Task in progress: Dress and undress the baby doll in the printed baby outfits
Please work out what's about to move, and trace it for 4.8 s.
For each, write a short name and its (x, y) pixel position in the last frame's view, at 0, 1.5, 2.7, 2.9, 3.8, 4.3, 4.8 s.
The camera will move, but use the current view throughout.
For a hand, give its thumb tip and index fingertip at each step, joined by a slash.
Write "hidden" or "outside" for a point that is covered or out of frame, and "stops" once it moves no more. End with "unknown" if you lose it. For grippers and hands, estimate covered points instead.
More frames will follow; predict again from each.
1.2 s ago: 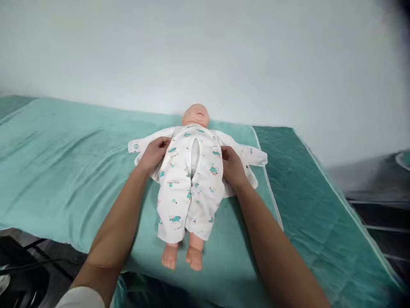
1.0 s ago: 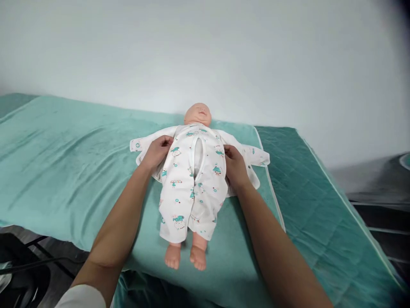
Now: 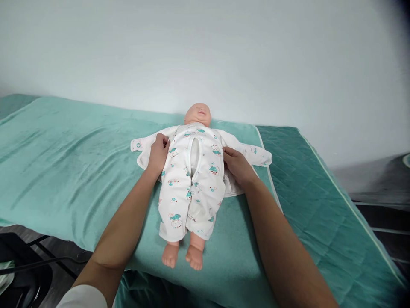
white printed baby pants: (192, 180) (194, 180) (197, 185) (201, 187) (197, 185) stops
left hand: (170, 142)/(168, 144) (183, 153)/(183, 151) (184, 146)/(186, 147) (187, 152)/(189, 149) (184, 147)/(187, 148) unknown
right hand: (216, 151)/(219, 159) (209, 159)/(207, 152) (209, 155)/(208, 153) (212, 155)/(209, 155) (213, 152)/(211, 153) (215, 152)/(218, 157) (213, 152)/(212, 154)

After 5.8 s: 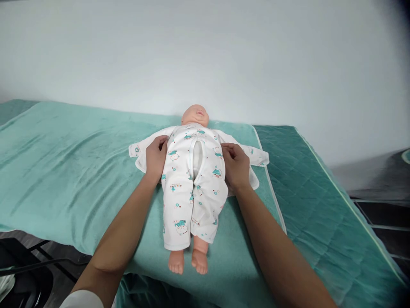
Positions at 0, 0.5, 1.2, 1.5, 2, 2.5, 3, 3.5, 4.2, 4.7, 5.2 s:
white printed baby pants: (193, 183) (193, 184) (193, 183) (191, 180) (189, 189) (189, 193) (189, 192) (188, 196) (189, 197) (191, 195) (191, 201)
left hand: (168, 142)/(169, 138) (183, 131)/(181, 134) (182, 129)/(187, 128) (174, 141)/(179, 133) (160, 215)/(163, 207) (165, 244)/(168, 243) (161, 246)/(162, 237) (164, 252)/(166, 247) (186, 262)/(192, 253) (190, 247)/(195, 244) (191, 261)/(199, 264)
right hand: (222, 149)/(219, 145) (202, 132)/(205, 134) (203, 129)/(204, 130) (211, 143)/(206, 136) (212, 237)/(213, 225) (208, 247)/(207, 252) (211, 256)/(207, 248) (177, 250)/(172, 252) (221, 259)/(206, 250) (211, 259)/(212, 264) (220, 269)/(221, 273)

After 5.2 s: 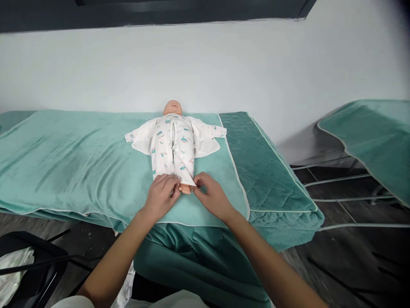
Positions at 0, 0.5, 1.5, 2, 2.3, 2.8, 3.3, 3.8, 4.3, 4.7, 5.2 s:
left hand: (176, 185)/(181, 184) (172, 191)/(177, 187) (170, 194)/(173, 185) (166, 194)/(169, 190) (161, 197)/(165, 196) (151, 167)/(154, 160) (165, 157)/(165, 151) (162, 158)/(160, 158) (155, 166)/(157, 169) (142, 149)/(141, 148) (138, 145)/(137, 149)
right hand: (194, 187)/(194, 188) (193, 192)/(193, 193) (191, 194)/(192, 192) (172, 189)/(168, 189) (171, 194)/(165, 195) (196, 164)/(190, 160) (187, 161)/(185, 161) (185, 163)/(184, 161) (192, 166)/(188, 166) (208, 148)/(208, 147) (195, 134)/(200, 135)

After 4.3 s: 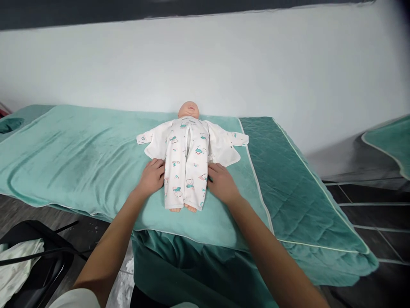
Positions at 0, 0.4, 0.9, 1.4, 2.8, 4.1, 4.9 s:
white printed baby jacket: (191, 141) (190, 143) (187, 142) (182, 138) (190, 136) stops
left hand: (165, 172)/(167, 175) (152, 152)/(152, 150) (148, 147)/(147, 150) (144, 137)/(144, 143) (187, 111)/(187, 114) (187, 118)/(188, 119) (186, 117)/(188, 118)
right hand: (206, 175)/(201, 175) (225, 157)/(226, 155) (214, 140)/(218, 142) (194, 125)/(193, 128) (195, 120)/(192, 118) (192, 121)/(189, 117) (192, 121)/(190, 117)

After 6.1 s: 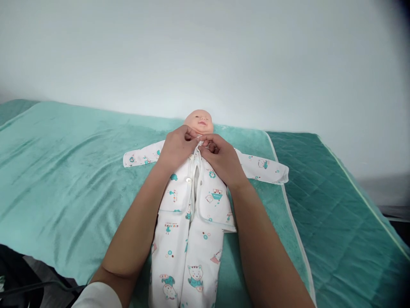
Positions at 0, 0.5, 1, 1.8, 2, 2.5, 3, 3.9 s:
left hand: (199, 140)/(197, 140) (196, 144)/(202, 141) (197, 141)/(200, 143) (195, 141)/(203, 140) (194, 141)/(202, 139) (195, 141)/(200, 140) (198, 142)/(203, 139) (189, 138)/(197, 136)

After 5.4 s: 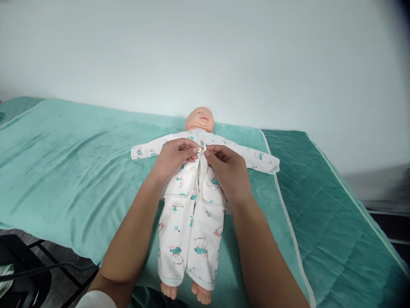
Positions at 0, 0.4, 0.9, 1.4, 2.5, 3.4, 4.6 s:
left hand: (202, 148)/(200, 149) (202, 150)/(198, 151) (205, 152)/(197, 151) (199, 151)/(196, 148) (200, 170)/(193, 171) (200, 164)/(196, 167) (199, 170)/(195, 170)
right hand: (204, 152)/(204, 151) (199, 156)/(200, 151) (197, 161)/(199, 153) (196, 161)/(199, 151) (199, 163)/(207, 181) (198, 158)/(200, 176) (196, 166)/(200, 177)

